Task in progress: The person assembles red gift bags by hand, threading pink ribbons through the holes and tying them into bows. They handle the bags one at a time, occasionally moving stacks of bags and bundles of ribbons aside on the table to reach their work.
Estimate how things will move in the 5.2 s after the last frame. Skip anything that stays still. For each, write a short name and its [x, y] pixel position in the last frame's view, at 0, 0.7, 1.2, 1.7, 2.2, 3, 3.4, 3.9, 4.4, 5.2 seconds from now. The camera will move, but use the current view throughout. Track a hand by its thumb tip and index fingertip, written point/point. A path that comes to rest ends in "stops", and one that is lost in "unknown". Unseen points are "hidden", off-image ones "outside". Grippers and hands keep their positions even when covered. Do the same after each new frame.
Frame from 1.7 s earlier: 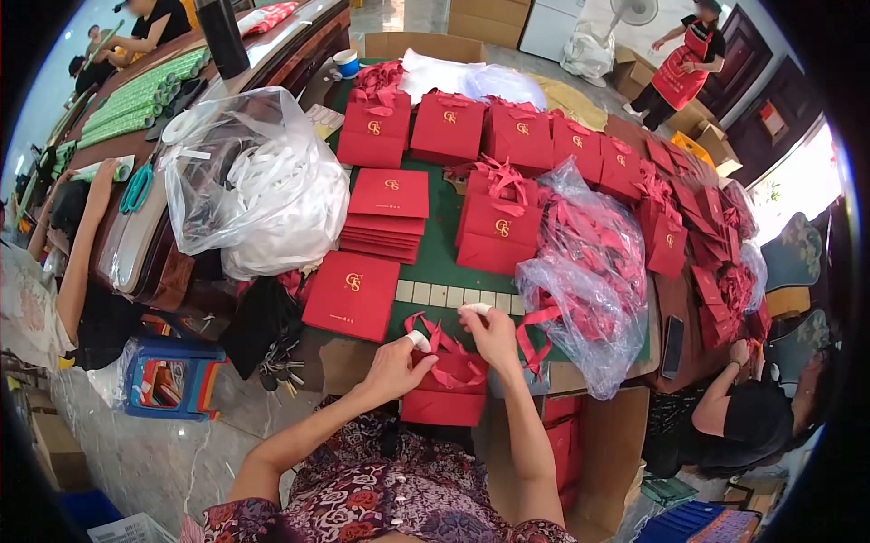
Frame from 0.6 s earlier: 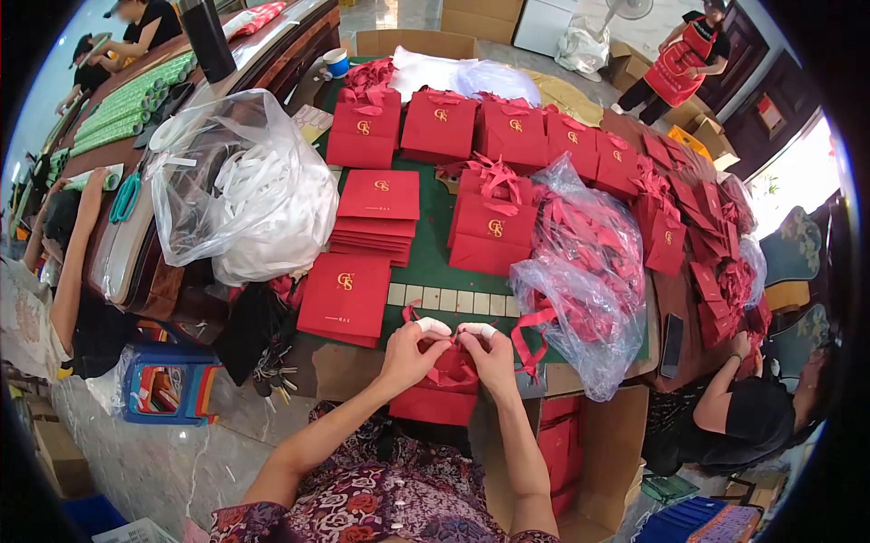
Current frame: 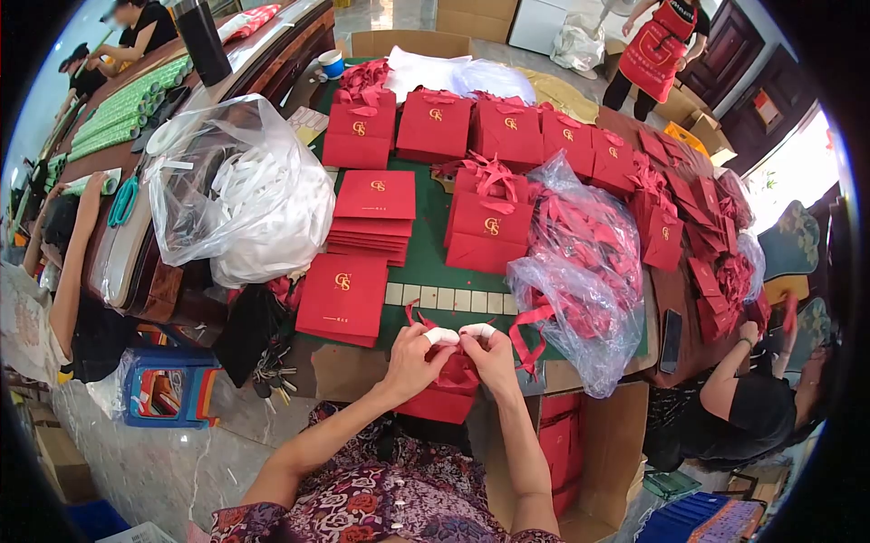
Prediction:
red gift bag with gold logo: [439, 388] [453, 398] [450, 316] [477, 237] [494, 241] stops
red gift bag with gold logo: [341, 296] [341, 296] [341, 296] [341, 296] [341, 296] [368, 301] [424, 362] [428, 364] [433, 374] [435, 379]
pink ribbon: hidden hidden [513, 361] [513, 361] [513, 361] [513, 361] [513, 361] [524, 362] [445, 343] [440, 341]
left hand: [450, 351]/[449, 341] [429, 413]/[427, 368] [431, 325]/[430, 291] [461, 251]/[440, 226] [458, 268]/[438, 234] [349, 347]/[334, 311] [409, 377]/[411, 346] [438, 356]/[430, 322] [439, 358]/[441, 337] [435, 356]/[441, 342]
right hand: [461, 337]/[458, 332] [508, 301]/[505, 298] [510, 329]/[507, 319] [492, 367]/[490, 357] [478, 369]/[476, 357] [401, 331]/[411, 323] [463, 385]/[472, 382] [485, 330]/[497, 335] [455, 356]/[458, 354] [448, 357]/[456, 354]

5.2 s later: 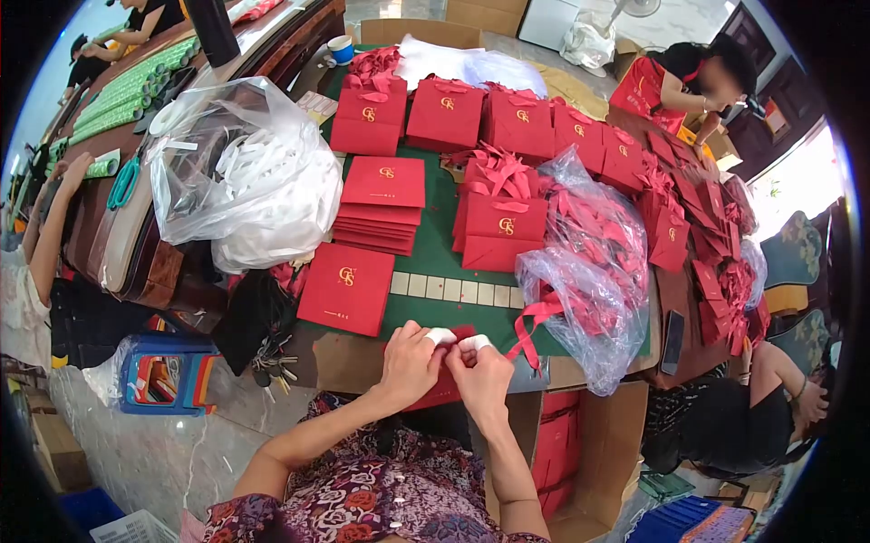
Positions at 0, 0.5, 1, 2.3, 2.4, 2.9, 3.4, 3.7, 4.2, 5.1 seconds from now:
red gift bag with gold logo: [440, 372] [440, 381] [434, 390] [430, 361] [431, 361] [430, 362] [427, 361] [427, 361] [430, 361] [440, 373]
pink ribbon: [459, 334] [475, 357] [469, 388] [491, 356] [491, 356] [472, 371] [444, 445] [464, 430] [484, 340] [487, 325]
left hand: [441, 348]/[448, 334] [449, 357]/[445, 340] [451, 379]/[452, 373] [450, 332]/[450, 318] [450, 332]/[453, 318] [445, 370]/[451, 356] [440, 383]/[445, 366] [425, 369]/[433, 359] [410, 344]/[414, 317] [422, 339]/[420, 337]
right hand: [454, 349]/[462, 347] [473, 350]/[475, 342] [461, 364]/[455, 361] [518, 355]/[524, 357] [506, 352]/[515, 357] [506, 354]/[516, 353] [437, 408]/[441, 401] [451, 402]/[460, 391] [463, 358]/[464, 346] [439, 356]/[441, 351]

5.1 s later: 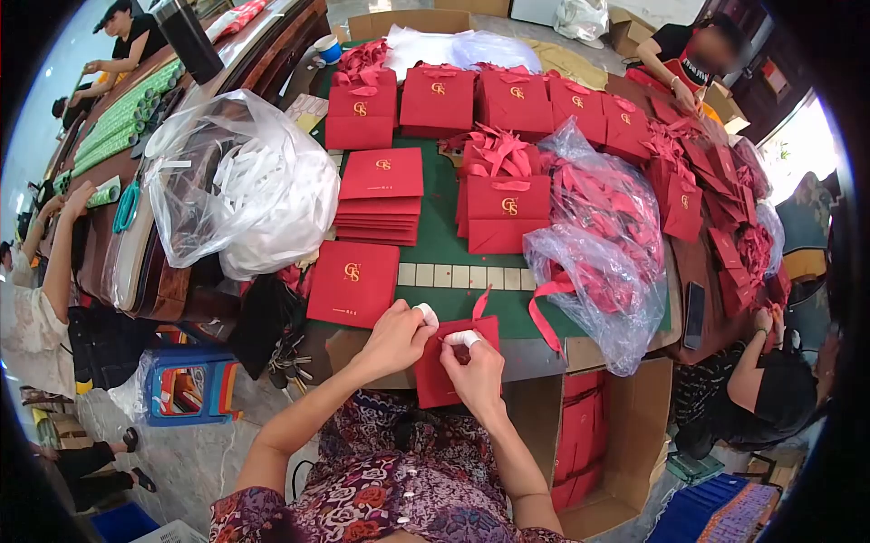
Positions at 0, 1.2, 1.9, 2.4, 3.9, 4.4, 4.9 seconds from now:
red gift bag with gold logo: [453, 362] [453, 364] [450, 388] [447, 392] [454, 382] [453, 381] [466, 369]
pink ribbon: [477, 312] [475, 311] [457, 382] [454, 386] [460, 374] [462, 378] [480, 353]
left hand: [430, 329]/[429, 327] [437, 346]/[434, 332] [447, 367]/[451, 353] [446, 373]/[449, 360] [441, 321]/[437, 316] [456, 331]/[452, 327] [442, 349]/[442, 317]
right hand: [449, 345]/[451, 340] [450, 338]/[452, 331] [457, 349]/[451, 345] [453, 352]/[447, 352] [486, 318]/[497, 322] [464, 321]/[461, 311] [505, 306]/[500, 305]

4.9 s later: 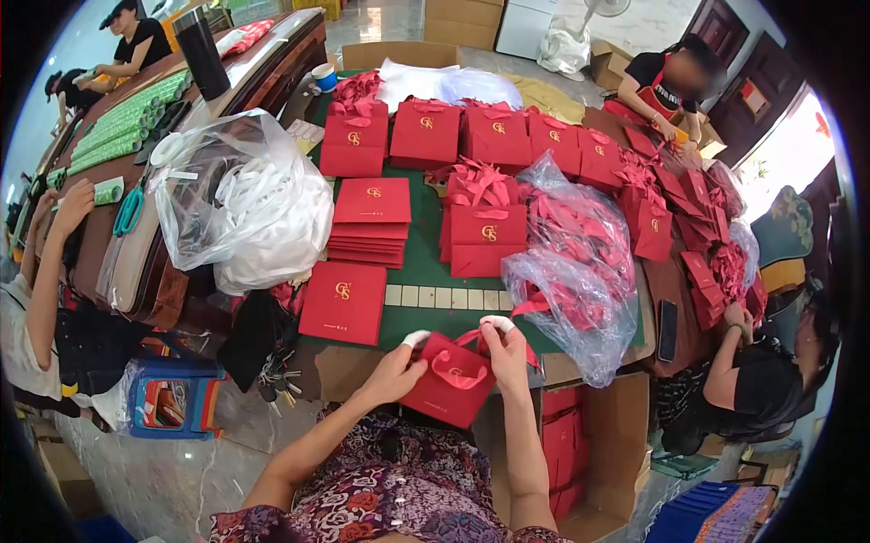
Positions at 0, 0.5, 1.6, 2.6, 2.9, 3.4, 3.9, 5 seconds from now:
red gift bag with gold logo: [450, 381] [444, 389] [460, 350] [443, 363] [442, 359] [440, 356] [444, 363] [439, 372]
pink ribbon: [462, 367] [471, 331] [419, 297] [434, 303] [431, 301] [430, 299] [434, 298] [430, 308]
pink ribbon: [522, 312] [522, 312] [522, 312] [512, 331] stops
left hand: [427, 363]/[427, 334] [426, 392]/[426, 359] [425, 369]/[424, 346] [456, 384]/[468, 361] [455, 386]/[464, 367] [446, 396]/[449, 385] [442, 352]/[441, 326] [439, 354]/[445, 337]
right hand: [485, 323]/[481, 322] [484, 297]/[479, 298] [449, 379]/[455, 364] [486, 384]/[487, 374] [467, 385]/[471, 372] [453, 390]/[456, 377] [477, 354]/[475, 344] [458, 350]/[465, 342]

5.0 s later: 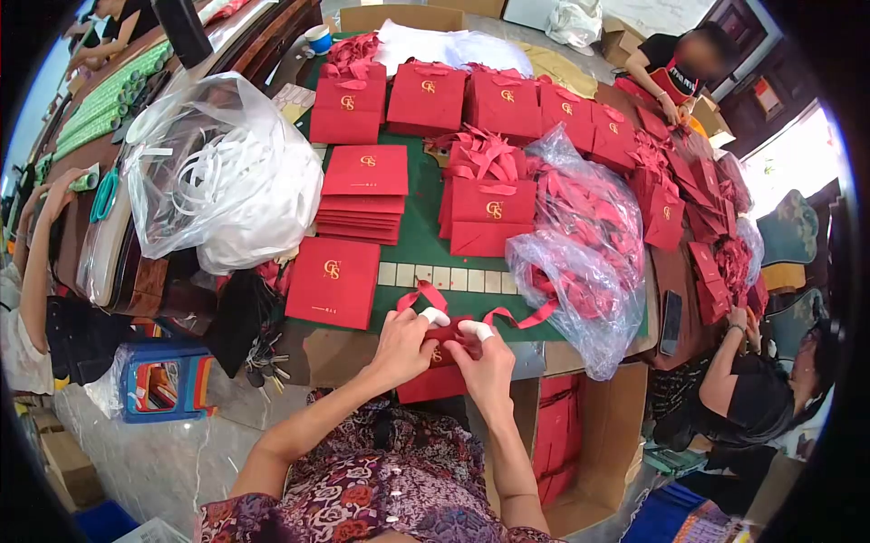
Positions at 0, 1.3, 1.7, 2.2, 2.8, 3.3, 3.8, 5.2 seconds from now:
red gift bag with gold logo: [435, 362] [424, 374] [416, 364] [415, 356] [409, 352] [410, 353] [417, 360] [452, 368]
pink ribbon: [427, 292] [420, 306] [406, 295] [405, 293] [401, 292] [402, 290] [408, 296] [449, 305]
pink ribbon: [518, 322] [467, 350] [489, 343] [471, 343] [444, 356] [456, 365] [447, 333] [467, 340]
left hand: [436, 341]/[443, 324] [450, 363]/[445, 349] [435, 337]/[430, 325] [447, 341]/[446, 320] [438, 359]/[447, 357] [392, 327]/[391, 305] [398, 335]/[401, 314] [417, 341]/[416, 337]
right hand: [457, 339]/[465, 330] [460, 312]/[461, 311] [518, 339]/[522, 333] [499, 335]/[506, 335] [459, 365]/[465, 350] [491, 380]/[502, 375] [428, 357]/[428, 346] [422, 349]/[427, 346]

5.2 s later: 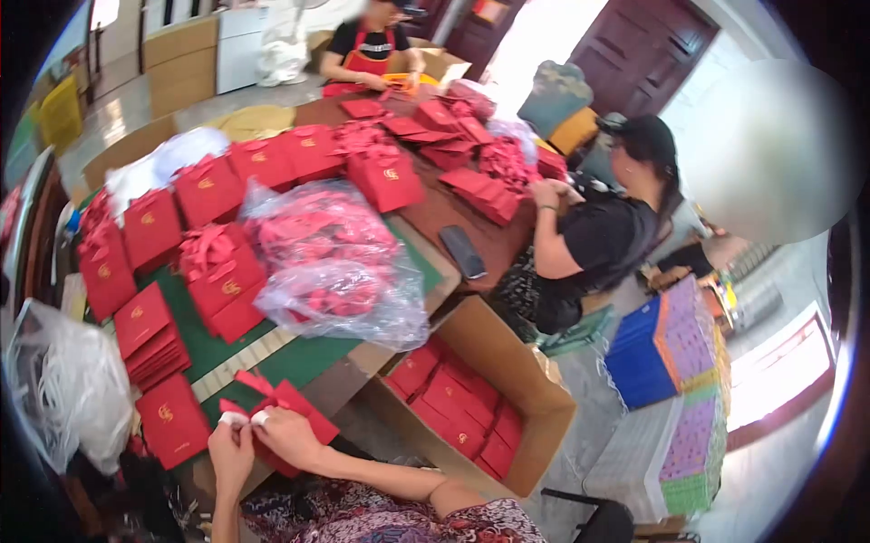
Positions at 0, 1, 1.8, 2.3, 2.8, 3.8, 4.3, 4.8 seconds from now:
red gift bag with gold logo: [292, 426] [286, 447] [284, 451] [278, 448] [274, 445] [235, 397] [211, 311] [242, 298]
pink ribbon: [247, 383] [237, 412] hidden hidden hidden [195, 362] hidden hidden
pink ribbon: [279, 399] [285, 434] [267, 421] [265, 422] [262, 419] [221, 345] [196, 289] [230, 280]
left hand: [246, 425]/[244, 423] [264, 433]/[254, 429] [249, 409]/[236, 404] [246, 410]/[238, 402] [247, 408]/[234, 397] [222, 408]/[196, 378] [206, 323]/[181, 316] [234, 317]/[194, 307]
right hand: [257, 429]/[259, 423] [249, 401]/[250, 399] [262, 398]/[268, 392] [253, 395]/[246, 387] [256, 395]/[252, 393] [284, 349]/[281, 333] [290, 386]/[283, 378] [289, 392]/[281, 384]

